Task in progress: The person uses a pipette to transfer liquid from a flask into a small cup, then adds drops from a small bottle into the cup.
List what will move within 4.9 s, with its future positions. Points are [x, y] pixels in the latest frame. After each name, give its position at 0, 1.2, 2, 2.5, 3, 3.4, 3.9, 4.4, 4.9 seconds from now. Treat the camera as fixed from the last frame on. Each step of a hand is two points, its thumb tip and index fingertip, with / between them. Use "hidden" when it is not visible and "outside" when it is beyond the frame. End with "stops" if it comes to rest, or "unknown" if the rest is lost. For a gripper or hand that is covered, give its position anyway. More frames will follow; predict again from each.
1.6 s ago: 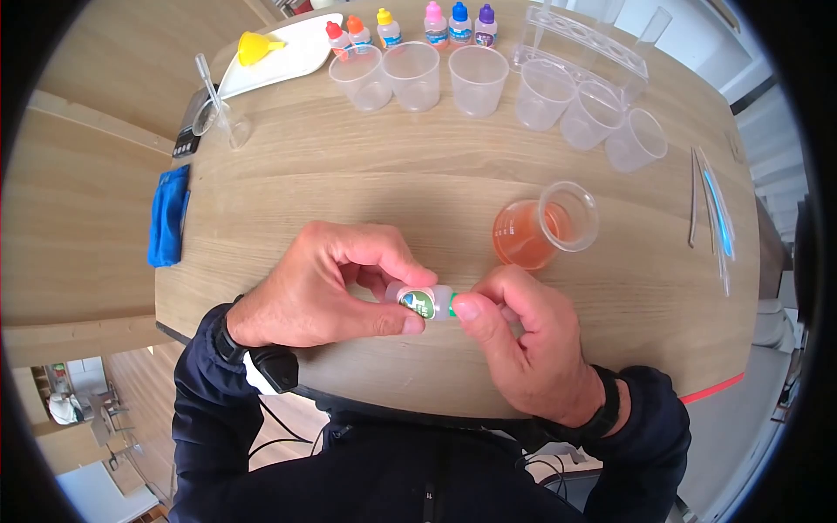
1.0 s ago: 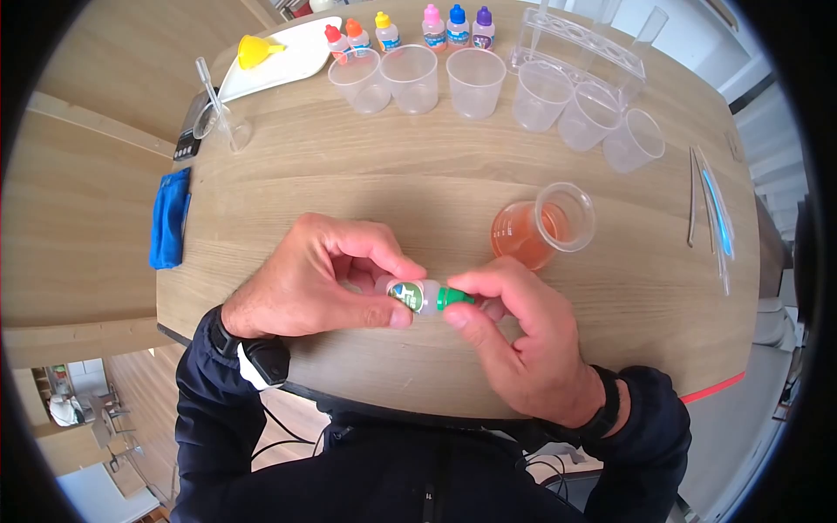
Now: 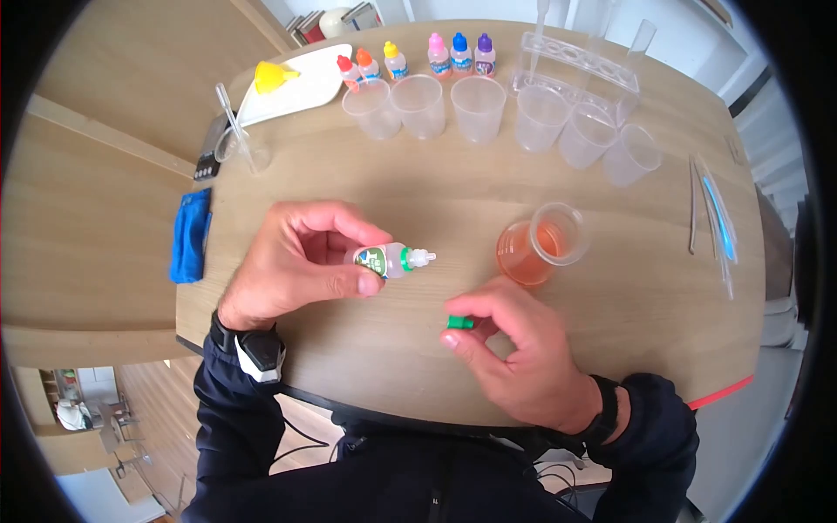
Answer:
green-label dropper bottle: [378, 260] [507, 221] [370, 271] [399, 324] [408, 334] [410, 338] [411, 342] [415, 339] [418, 335]
green bottle cap: [460, 322] [470, 334] [467, 322] [455, 328] [443, 333] [446, 343] [451, 345] stops
left hand: [377, 290]/[382, 244] [466, 247]/[503, 206] [370, 299]/[380, 255] [392, 349]/[406, 309] [405, 361]/[415, 321] [407, 364]/[415, 325] [408, 367]/[415, 332] [409, 374]/[425, 324] [427, 361]/[443, 310]
right hand: [452, 336]/[453, 313] [460, 349]/[469, 332] [457, 337]/[464, 313] [451, 339]/[452, 318] [445, 349]/[460, 343] [443, 353]/[465, 349] [438, 359]/[456, 349] [441, 356]/[472, 358] [441, 357]/[476, 357]

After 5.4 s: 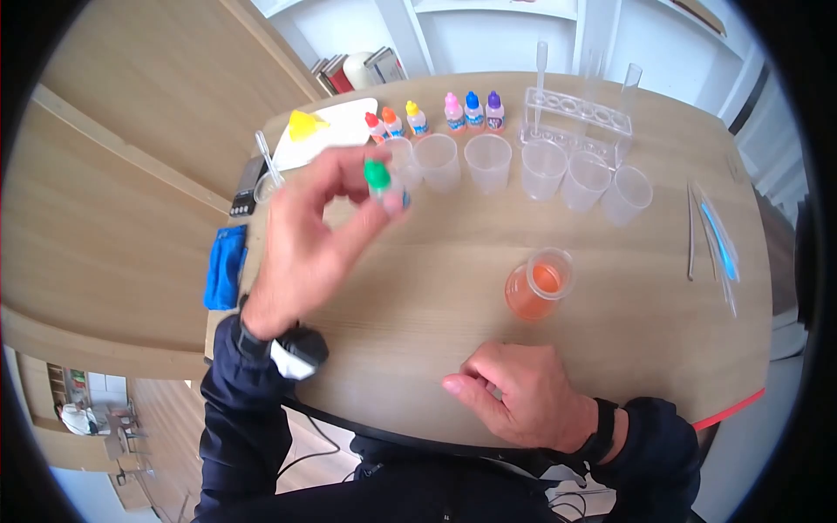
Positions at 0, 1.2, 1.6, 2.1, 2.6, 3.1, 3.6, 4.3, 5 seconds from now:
green-label dropper bottle: [388, 195] [435, 121] stops
green bottle cap: [377, 174] [430, 107] stops
pink-collared dropper bottle: [454, 116] [454, 116] [455, 116] [424, 98] [435, 338] [439, 350] [439, 351] [437, 346] [409, 296]
pink bottle cap: [451, 99] [451, 99] [453, 101] [413, 86] [466, 335] [472, 348] stops
left hand: [393, 201]/[381, 172] [442, 127]/[428, 107] [456, 119]/[449, 104] [426, 97]/[416, 78] [443, 356]/[454, 325] [449, 375]/[461, 340] [443, 374]/[461, 340] [441, 370]/[457, 336] [425, 322]/[434, 280]
right hand: [450, 386]/[475, 384] [457, 378]/[478, 380] [457, 376]/[480, 380] [457, 378]/[479, 379] [462, 362]/[480, 345] [463, 361]/[475, 352] [471, 362]/[475, 343] stops

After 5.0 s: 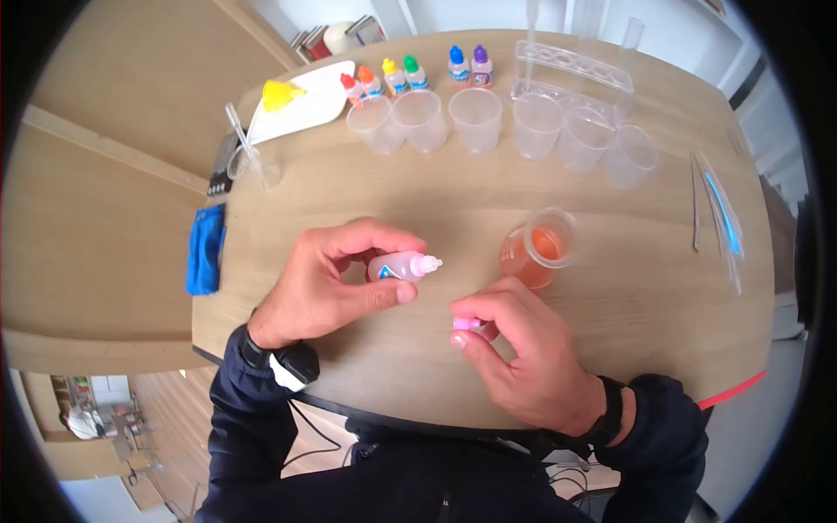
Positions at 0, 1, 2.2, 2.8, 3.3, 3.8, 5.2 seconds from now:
pink-collared dropper bottle: [392, 268] [500, 233] [408, 311] [418, 326] [417, 335] [419, 349] [430, 347]
pink bottle cap: [466, 323] [477, 336] [470, 321] [460, 327] [460, 334] [449, 348] [456, 347]
left hand: [410, 297]/[419, 249] [478, 262]/[539, 205] [412, 334]/[434, 292] [420, 346]/[440, 304] [422, 355]/[445, 311] [425, 371]/[450, 327] [430, 361]/[459, 325]
right hand: [462, 338]/[462, 315] [472, 344]/[478, 332] [466, 333]/[467, 313] [455, 337]/[457, 315] [450, 349]/[471, 343] [454, 365]/[474, 354] [449, 357]/[483, 366]

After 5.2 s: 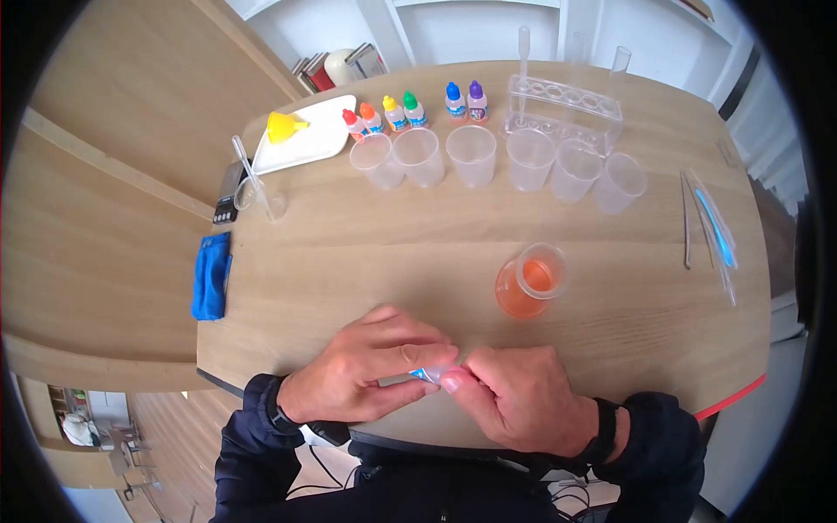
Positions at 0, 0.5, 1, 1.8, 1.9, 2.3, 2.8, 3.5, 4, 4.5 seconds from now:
pink-collared dropper bottle: [429, 373] [397, 182] [424, 80] [438, 112] stops
pink bottle cap: [454, 373] [377, 157] [413, 63] [434, 97] stops
blue-label dropper bottle: [455, 106] [455, 106] [455, 106] [455, 106] [455, 106] [459, 105] [426, 63] [431, 349] stops
blue bottle cap: [452, 90] [452, 90] [452, 90] [452, 90] [452, 90] [452, 93] [408, 55] [462, 354] [467, 347] [463, 347]
left hand: [430, 386]/[456, 352] [398, 196]/[399, 154] [425, 84]/[420, 69] [436, 116]/[435, 97] [438, 114]/[433, 93] [456, 115]/[445, 95] [434, 71]/[420, 55] [442, 370]/[452, 333] [437, 375]/[442, 336] [431, 378]/[439, 338]
right hand: [447, 382]/[479, 389] [449, 390]/[477, 388] [454, 388]/[478, 387] [451, 385]/[472, 385] [451, 386]/[473, 386] [451, 386]/[473, 386] [452, 387]/[472, 389] [446, 378]/[467, 350] [454, 366]/[467, 349] [465, 372]/[463, 344]

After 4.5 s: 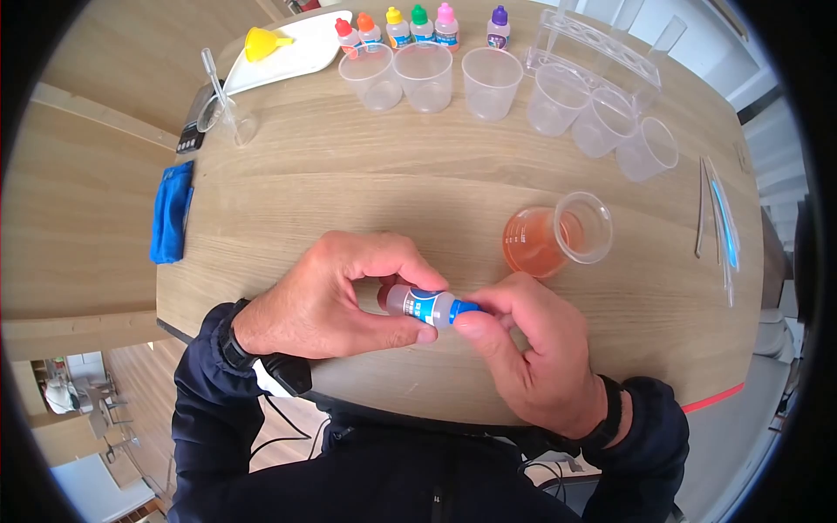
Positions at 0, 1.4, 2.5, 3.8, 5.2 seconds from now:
blue-label dropper bottle: [420, 305] [401, 252] [513, 200] [407, 307] [412, 333]
blue bottle cap: [466, 310] [468, 321] [475, 330] [465, 319] [451, 343]
left hand: [421, 343]/[436, 295] [418, 285]/[431, 225] [490, 231]/[542, 174] [410, 337]/[429, 293] [412, 367]/[431, 325]
right hand: [463, 339]/[467, 306] [458, 336]/[466, 315] [467, 342]/[478, 329] [451, 334]/[458, 304] [451, 356]/[484, 345]

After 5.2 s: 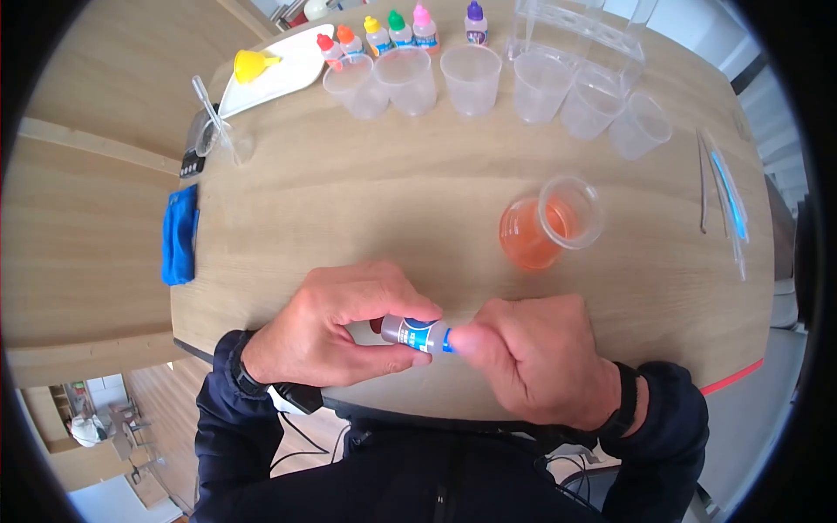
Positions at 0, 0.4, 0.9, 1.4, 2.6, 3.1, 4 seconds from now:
blue-label dropper bottle: [415, 332] [412, 341] [436, 331] [418, 57] [453, 30] stops
blue bottle cap: [451, 340] [457, 346] [467, 336] [400, 26] [449, 12] stops
purple-capped dropper bottle: [476, 25] [476, 25] [476, 25] [476, 25] [476, 25] [479, 18] [439, 326]
left hand: [417, 366]/[431, 323] [416, 371]/[433, 325] [449, 361]/[480, 305] [421, 44]/[420, 12] [474, 28]/[448, 10] [496, 26]/[472, 15] [451, 350]/[450, 315]
right hand: [453, 352]/[485, 340] [443, 363]/[479, 364] [445, 354]/[482, 352] [449, 357]/[485, 360] [456, 353]/[481, 349] [455, 354]/[483, 351] [439, 363]/[472, 329]

